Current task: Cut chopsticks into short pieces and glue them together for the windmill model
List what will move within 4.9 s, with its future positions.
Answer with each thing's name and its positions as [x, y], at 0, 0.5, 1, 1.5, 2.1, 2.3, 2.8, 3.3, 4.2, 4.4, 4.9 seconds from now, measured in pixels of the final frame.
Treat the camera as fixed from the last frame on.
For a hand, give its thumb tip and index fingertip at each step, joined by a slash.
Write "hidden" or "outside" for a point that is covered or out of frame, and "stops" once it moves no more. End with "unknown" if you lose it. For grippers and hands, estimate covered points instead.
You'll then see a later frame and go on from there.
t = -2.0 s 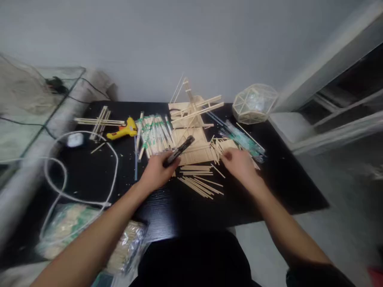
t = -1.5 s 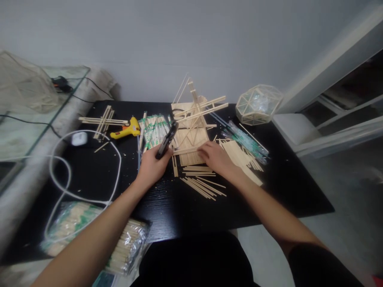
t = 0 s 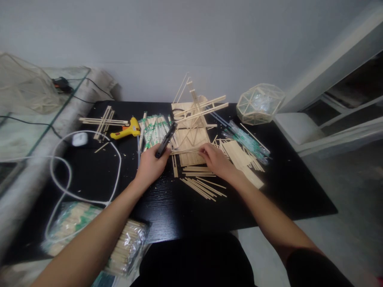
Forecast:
black hand cutters: [166, 140] [168, 142] [177, 149] [183, 153] [185, 154] stops
left hand: [170, 150]/[166, 155] [172, 151]/[170, 155] [178, 156]/[172, 163] [178, 160]/[180, 155] [176, 162]/[176, 161] stops
right hand: [201, 153]/[201, 155] [198, 153]/[199, 156] [191, 156]/[187, 156] [197, 152]/[193, 153] [198, 152]/[198, 159] [198, 152]/[199, 160] [197, 152]/[199, 161] [196, 154]/[195, 155] [196, 153]/[198, 162] stops

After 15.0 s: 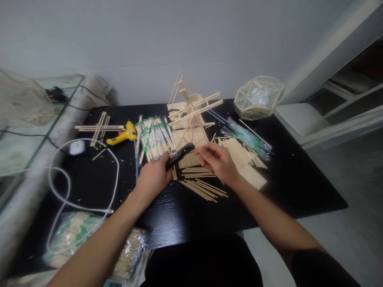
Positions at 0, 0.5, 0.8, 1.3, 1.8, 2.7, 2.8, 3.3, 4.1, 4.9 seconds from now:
right hand: [199, 149]/[196, 156] [191, 160]/[186, 154] [190, 161]/[186, 161] [222, 141]/[221, 145] [203, 146]/[200, 148] [192, 155]/[194, 161] [192, 155]/[195, 162] [192, 155]/[195, 161] [191, 156]/[195, 163] [191, 157]/[188, 157]

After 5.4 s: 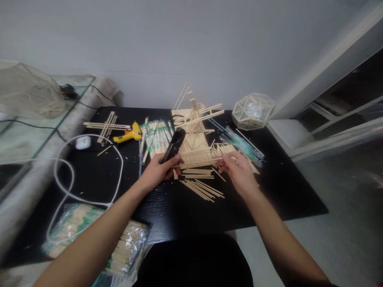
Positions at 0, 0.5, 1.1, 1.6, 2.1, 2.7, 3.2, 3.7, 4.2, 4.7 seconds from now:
black hand cutters: [174, 146] [148, 137] [157, 137] [217, 152] [229, 162] [218, 164] [213, 163] stops
short wooden chopstick piece: [219, 175] [215, 171] [204, 171] [205, 169] hidden hidden hidden hidden hidden hidden
left hand: [182, 156]/[183, 163] [168, 144]/[164, 151] [174, 146]/[170, 152] [204, 160]/[206, 158] [212, 166]/[218, 161] [214, 172]/[216, 164] [215, 173]/[214, 166] [215, 174]/[211, 168] [214, 175]/[212, 169] [215, 175]/[213, 171]
right hand: [223, 154]/[226, 158] [209, 189]/[209, 185] [208, 175]/[204, 176] [205, 175]/[203, 173] [209, 176]/[208, 177] [209, 176]/[207, 178] [208, 176]/[207, 179] [207, 176]/[206, 179] stops

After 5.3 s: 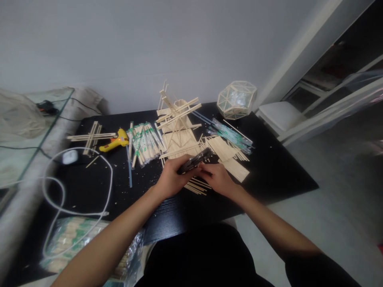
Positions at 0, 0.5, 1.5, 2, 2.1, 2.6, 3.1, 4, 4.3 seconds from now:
black hand cutters: [194, 161] [180, 142] [190, 168] [190, 169] [189, 169] [174, 156] [173, 159] [176, 162] [177, 163]
left hand: [199, 170]/[197, 167] [180, 151]/[180, 143] [174, 177]/[177, 166] [165, 175]/[172, 173] [165, 175]/[172, 173] [162, 162]/[166, 154] [171, 164]/[164, 173] [175, 166]/[166, 177] [176, 167]/[165, 177]
right hand: [196, 171]/[196, 176] [194, 174]/[190, 174] [196, 170]/[197, 177] [195, 171]/[197, 179] [194, 172]/[196, 179] [200, 173]/[199, 172] [200, 174]/[200, 175] [183, 163]/[182, 168] [182, 165]/[185, 165]

